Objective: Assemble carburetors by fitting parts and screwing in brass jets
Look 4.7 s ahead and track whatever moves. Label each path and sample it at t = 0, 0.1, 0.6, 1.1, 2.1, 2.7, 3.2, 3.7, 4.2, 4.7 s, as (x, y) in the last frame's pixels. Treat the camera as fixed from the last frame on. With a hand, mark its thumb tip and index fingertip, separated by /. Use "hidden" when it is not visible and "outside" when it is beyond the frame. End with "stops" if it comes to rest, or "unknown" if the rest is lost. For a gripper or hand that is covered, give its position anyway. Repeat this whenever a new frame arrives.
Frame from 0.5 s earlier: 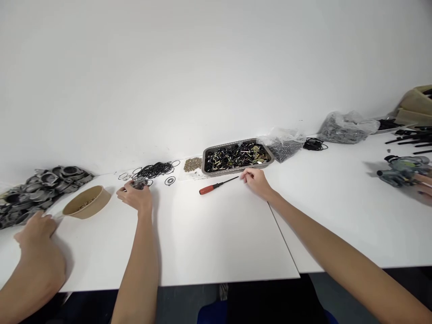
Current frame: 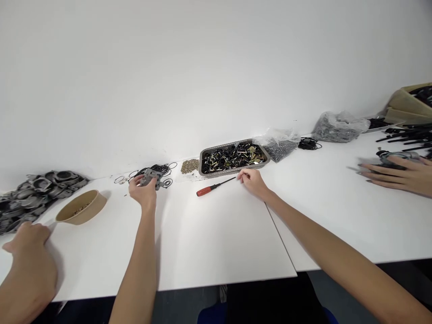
gray metal carburetor body: (150, 178) (165, 175) (217, 188) (222, 191) (230, 195) stops
brass throttle shaft with black lever: hidden hidden hidden hidden hidden hidden (216, 163) (207, 185) (206, 197) (220, 203)
left hand: (157, 176)/(145, 174) (169, 172)/(158, 171) (215, 183)/(209, 177) (213, 187)/(214, 178) (197, 176)/(196, 177) (210, 170)/(213, 168) (214, 163)/(215, 162) (209, 178)/(205, 177) (207, 186)/(204, 182) (217, 194)/(213, 189)
right hand: (246, 177)/(239, 180) (243, 176)/(238, 178) (223, 192)/(221, 178) (223, 197)/(222, 189) (235, 183)/(232, 184) (245, 172)/(241, 176) (247, 170)/(242, 175) (247, 168)/(243, 174) (231, 181)/(226, 185) (218, 199)/(224, 204)

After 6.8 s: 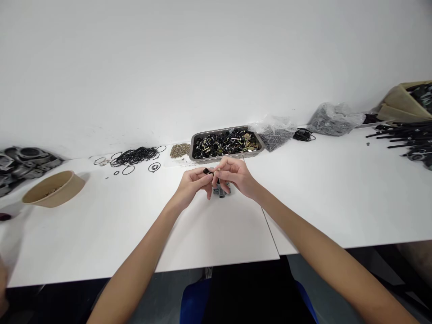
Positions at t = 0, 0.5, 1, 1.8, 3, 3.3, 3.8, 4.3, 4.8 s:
gray metal carburetor body: (219, 189) (219, 189) (219, 189) (219, 189) (215, 180) stops
left hand: (213, 176)/(214, 180) (210, 171)/(204, 167) (210, 171)/(208, 165) (209, 169)/(207, 171) (203, 167)/(194, 172) (203, 167)/(193, 172) (209, 170)/(201, 175) (208, 176)/(206, 174) (206, 176)/(205, 173)
right hand: (216, 173)/(219, 173) (214, 171)/(218, 171) (213, 178)/(213, 179) (214, 179)/(213, 181) (211, 201)/(209, 165) (211, 200)/(209, 165) (210, 194)/(212, 162) (212, 194)/(212, 162) (213, 194)/(211, 161)

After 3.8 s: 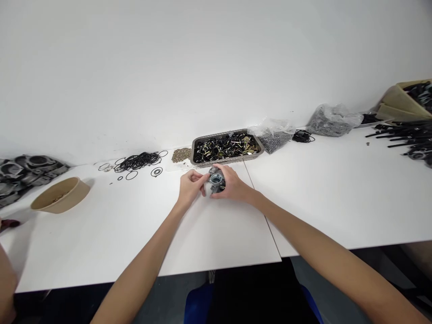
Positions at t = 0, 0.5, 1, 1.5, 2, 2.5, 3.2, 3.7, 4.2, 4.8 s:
gray metal carburetor body: (217, 180) (217, 181) (217, 181) (218, 181) (217, 181) (219, 181) (217, 188) stops
red-handled screwdriver: (203, 177) (203, 177) (203, 177) (203, 177) (203, 177) (203, 177) (201, 176) (193, 173) (156, 170) (160, 172)
brass throttle shaft with black lever: (207, 180) (208, 179) (207, 180) (208, 180) (207, 180) (209, 181) (207, 189) stops
left hand: (209, 173)/(201, 179) (208, 179)/(206, 177) (207, 180)/(206, 177) (205, 179)/(205, 178) (207, 181)/(205, 178) (197, 173)/(195, 174) (195, 179)/(193, 173) (190, 172)/(189, 171) (146, 164)/(148, 168) (151, 169)/(153, 171)
right hand: (211, 197)/(212, 166) (213, 197)/(212, 165) (214, 196)/(211, 164) (215, 196)/(210, 164) (215, 196)/(211, 164) (216, 198)/(211, 167) (216, 189)/(209, 172) (224, 165)/(221, 169) (222, 170)/(219, 175) (224, 151)/(221, 148)

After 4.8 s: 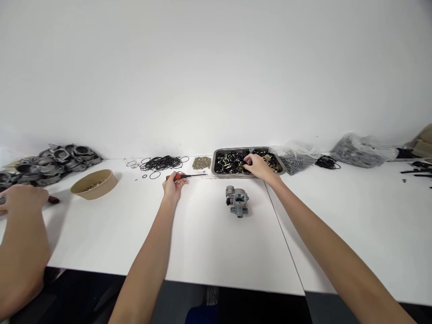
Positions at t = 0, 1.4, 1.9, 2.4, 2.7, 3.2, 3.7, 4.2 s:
red-handled screwdriver: (184, 176) (186, 175) (186, 174) (186, 174) (186, 174) (186, 174) (186, 173) (201, 173)
round brass throttle plate: hidden (237, 164) (244, 190) (241, 196) stops
left hand: (176, 171)/(178, 173) (177, 170)/(180, 173) (178, 170)/(180, 172) (178, 170)/(180, 173) (178, 170)/(181, 173) (178, 170)/(181, 173) (176, 169)/(179, 172) (191, 165)/(196, 169)
right hand: (246, 165)/(244, 161) (235, 163)/(234, 165) (244, 188)/(241, 187) (239, 197)/(236, 192) (239, 198)/(236, 193) (241, 197)/(234, 190) (241, 184)/(238, 183) (239, 185)/(238, 181)

